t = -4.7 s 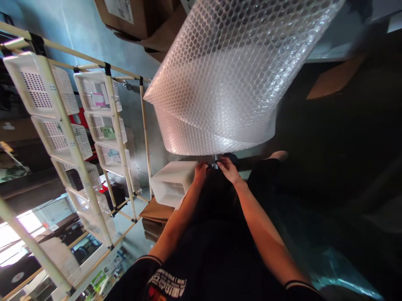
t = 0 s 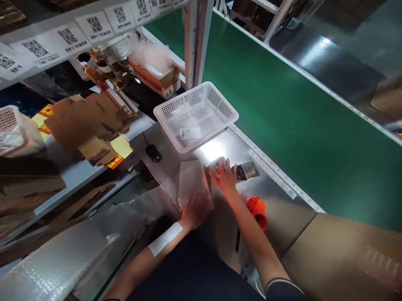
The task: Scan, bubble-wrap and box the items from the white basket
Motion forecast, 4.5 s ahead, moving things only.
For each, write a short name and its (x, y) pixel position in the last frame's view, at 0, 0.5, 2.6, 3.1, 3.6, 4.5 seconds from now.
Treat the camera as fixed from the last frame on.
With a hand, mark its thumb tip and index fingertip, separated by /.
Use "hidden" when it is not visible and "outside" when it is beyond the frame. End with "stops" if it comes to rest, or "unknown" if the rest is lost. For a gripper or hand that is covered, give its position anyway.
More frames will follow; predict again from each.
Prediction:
bubble wrap roll: (57, 263) (49, 275) hidden (67, 253) (44, 278) outside
small silver and brown box: (217, 169) (218, 167) (221, 158) (222, 148) stops
black and grey product box: (246, 171) (246, 171) (246, 171) (243, 170) (254, 175) hidden
right hand: (212, 170)/(218, 159) (214, 161)/(222, 154) (219, 157)/(232, 146) (235, 169)/(251, 156) (252, 175)/(267, 169) unknown

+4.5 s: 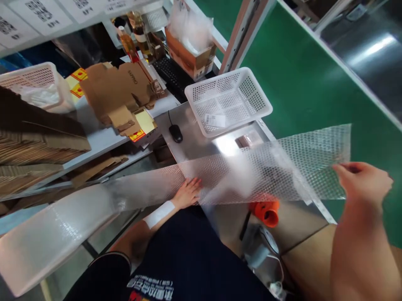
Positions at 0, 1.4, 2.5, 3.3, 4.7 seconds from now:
bubble wrap roll: (53, 234) (51, 223) stops
black utility knife: (245, 225) (245, 225) (245, 225) (246, 217) (192, 168)
bubble wrap sheet: (283, 167) (225, 166) (224, 168) (226, 170) (215, 168)
left hand: (200, 198)/(204, 187) (192, 168)/(197, 163) (189, 161)/(193, 158) (189, 161)/(194, 158) (185, 163)/(193, 158)

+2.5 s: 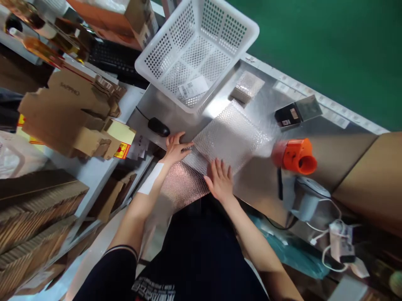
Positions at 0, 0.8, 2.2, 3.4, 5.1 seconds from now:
black utility knife: (280, 184) (277, 175) (196, 155) (226, 184) (228, 201)
bubble wrap sheet: (229, 140) (232, 142) (217, 146) (218, 144) (203, 174)
left hand: (189, 150)/(192, 144) (189, 150)/(193, 144) (187, 155)/(192, 145) (185, 154)/(189, 143) (155, 202)/(141, 178)
right hand: (204, 175)/(210, 161) (267, 179)/(278, 172) (199, 163)/(198, 158) (223, 186)/(226, 176) (212, 210)/(218, 211)

